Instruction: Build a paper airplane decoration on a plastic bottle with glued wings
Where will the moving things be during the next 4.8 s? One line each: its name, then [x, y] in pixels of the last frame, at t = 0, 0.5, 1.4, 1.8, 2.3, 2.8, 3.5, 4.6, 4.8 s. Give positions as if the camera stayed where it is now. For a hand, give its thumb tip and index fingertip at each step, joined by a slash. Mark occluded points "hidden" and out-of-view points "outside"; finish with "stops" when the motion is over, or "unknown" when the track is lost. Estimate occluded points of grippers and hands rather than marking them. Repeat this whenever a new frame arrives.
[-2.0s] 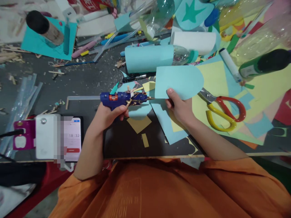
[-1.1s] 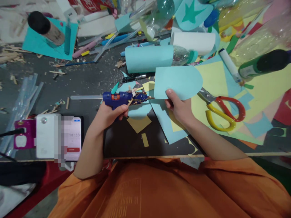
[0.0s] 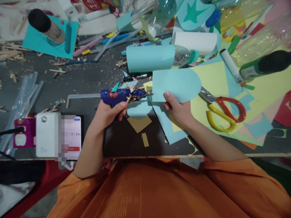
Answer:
blue hot glue gun: [117, 97] [114, 96] [110, 93] [107, 91] [91, 85] [78, 87] stops
light blue rounded paper wing: [176, 85] [174, 87] [170, 90] [169, 91] [170, 90] [198, 74] [204, 72] [175, 87] [174, 87]
folded yellow paper strip: hidden hidden hidden hidden hidden [164, 92] [170, 101] [140, 88] [143, 91]
left hand: [127, 105]/[121, 109] [126, 104]/[120, 108] [124, 97]/[117, 104] [123, 95]/[115, 103] [104, 84]/[102, 90] unknown
right hand: [164, 91]/[170, 109] [164, 93]/[169, 110] [160, 95]/[168, 112] [158, 97]/[168, 112] [160, 97]/[169, 113] [184, 78]/[186, 91] [193, 72]/[191, 86] [164, 92]/[166, 109] [164, 93]/[166, 110]

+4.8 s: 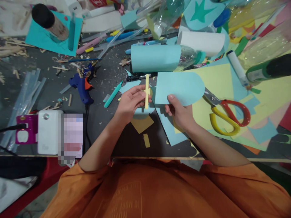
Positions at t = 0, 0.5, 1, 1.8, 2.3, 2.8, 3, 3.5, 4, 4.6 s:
light blue rounded paper wing: [179, 88] [176, 90] [174, 92] [173, 93] [173, 93] [173, 94] [172, 94] [172, 92] [164, 77] [161, 78]
folded yellow paper strip: [147, 91] [148, 93] [148, 94] [149, 95] [149, 95] [149, 95] [149, 95] [148, 96] [152, 99] [158, 101]
left hand: [148, 92]/[147, 88] [150, 96]/[147, 92] [150, 96]/[148, 93] [151, 98]/[148, 94] [153, 98]/[148, 96] [154, 99]/[147, 95] [154, 99]/[146, 95] [154, 101]/[147, 97] [158, 102]/[150, 95] [159, 103]/[153, 97]
right hand: [168, 94]/[169, 111] [165, 96]/[166, 114] [163, 98]/[165, 116] [162, 98]/[166, 116] [162, 99]/[166, 116] [161, 100]/[165, 117] [161, 100]/[165, 117] [164, 101]/[165, 115] [157, 105]/[159, 105] [160, 104]/[163, 102]

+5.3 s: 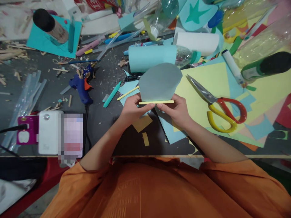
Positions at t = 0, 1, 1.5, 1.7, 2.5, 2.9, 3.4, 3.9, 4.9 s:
light blue rounded paper wing: [159, 82] [158, 79] [162, 75] [163, 75] [162, 79] [162, 77] [160, 75] [160, 74] [162, 94]
left hand: [158, 105]/[153, 101] [158, 105]/[152, 100] [154, 101]/[145, 102] [155, 101]/[143, 102] [156, 101]/[149, 100] [154, 100]/[149, 100] [153, 99]/[146, 99] [154, 100]/[137, 100] [156, 104]/[144, 103]
right hand: [155, 105]/[156, 102] [157, 103]/[159, 103] [158, 101]/[161, 102] [159, 101]/[161, 102] [158, 102]/[158, 102] [159, 101]/[161, 99] [159, 99]/[165, 98] [158, 99]/[165, 99] [155, 104]/[160, 105]

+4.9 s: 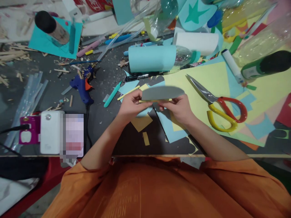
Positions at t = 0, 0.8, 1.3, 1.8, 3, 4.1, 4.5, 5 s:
light blue rounded paper wing: [161, 93] [156, 91] [157, 84] [156, 74] [146, 111] stops
folded yellow paper strip: [155, 101] [153, 100] [152, 96] [152, 93] [134, 112] stops
large yellow paper sheet: [198, 97] [198, 97] [198, 97] [198, 97] [198, 97] [193, 101] [192, 102] [164, 130]
red and yellow scissors: [218, 104] [218, 104] [218, 104] [218, 104] [218, 104] [218, 104] [213, 105] [225, 103]
left hand: [156, 104]/[144, 103] [157, 103]/[148, 99] [148, 100]/[138, 98] [140, 94]/[132, 94] [127, 89]/[128, 100] unknown
right hand: [155, 103]/[160, 104] [157, 102]/[161, 101] [160, 97]/[166, 98] [163, 93]/[169, 93] [165, 103]/[168, 105] [184, 116]/[181, 119] [199, 101]/[193, 94] [197, 99]/[193, 90]

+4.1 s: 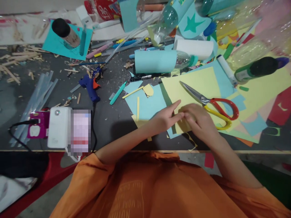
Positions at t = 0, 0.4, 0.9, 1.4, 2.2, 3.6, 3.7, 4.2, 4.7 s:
light blue rounded paper wing: [150, 107] [150, 107] [150, 107] [150, 107] [133, 117] [129, 113] stops
large yellow paper sheet: [193, 99] [191, 100] [166, 123] [180, 116] [174, 105] [164, 121] [164, 121] [163, 122] [164, 124]
red and yellow scissors: [210, 105] [210, 104] [221, 100] stops
right hand: [184, 113]/[182, 116] [198, 100]/[192, 94] [196, 97]/[192, 90] [201, 100]/[202, 99] [199, 98]/[202, 95] [181, 99]/[174, 100] [180, 97]/[174, 99] [179, 102]/[169, 101] [176, 111]/[167, 105]

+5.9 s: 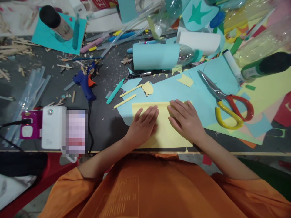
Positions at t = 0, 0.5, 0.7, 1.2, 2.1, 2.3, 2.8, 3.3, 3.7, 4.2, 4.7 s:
left hand: [154, 124]/[159, 111] [154, 123]/[158, 112] [154, 123]/[159, 112] [155, 123]/[159, 112] [155, 122]/[159, 112] [155, 122]/[159, 112] [153, 122]/[157, 110] [143, 123]/[144, 110] [146, 124]/[149, 109] [153, 123]/[157, 108] [142, 120]/[147, 110]
right hand: [170, 118]/[164, 106] [171, 117]/[164, 111] [171, 117]/[165, 111] [170, 117]/[167, 111] [164, 114]/[159, 115] [168, 113]/[163, 113] [187, 114]/[179, 105] [194, 115]/[185, 108] [181, 114]/[174, 103] [172, 115]/[164, 106] [183, 112]/[180, 105]

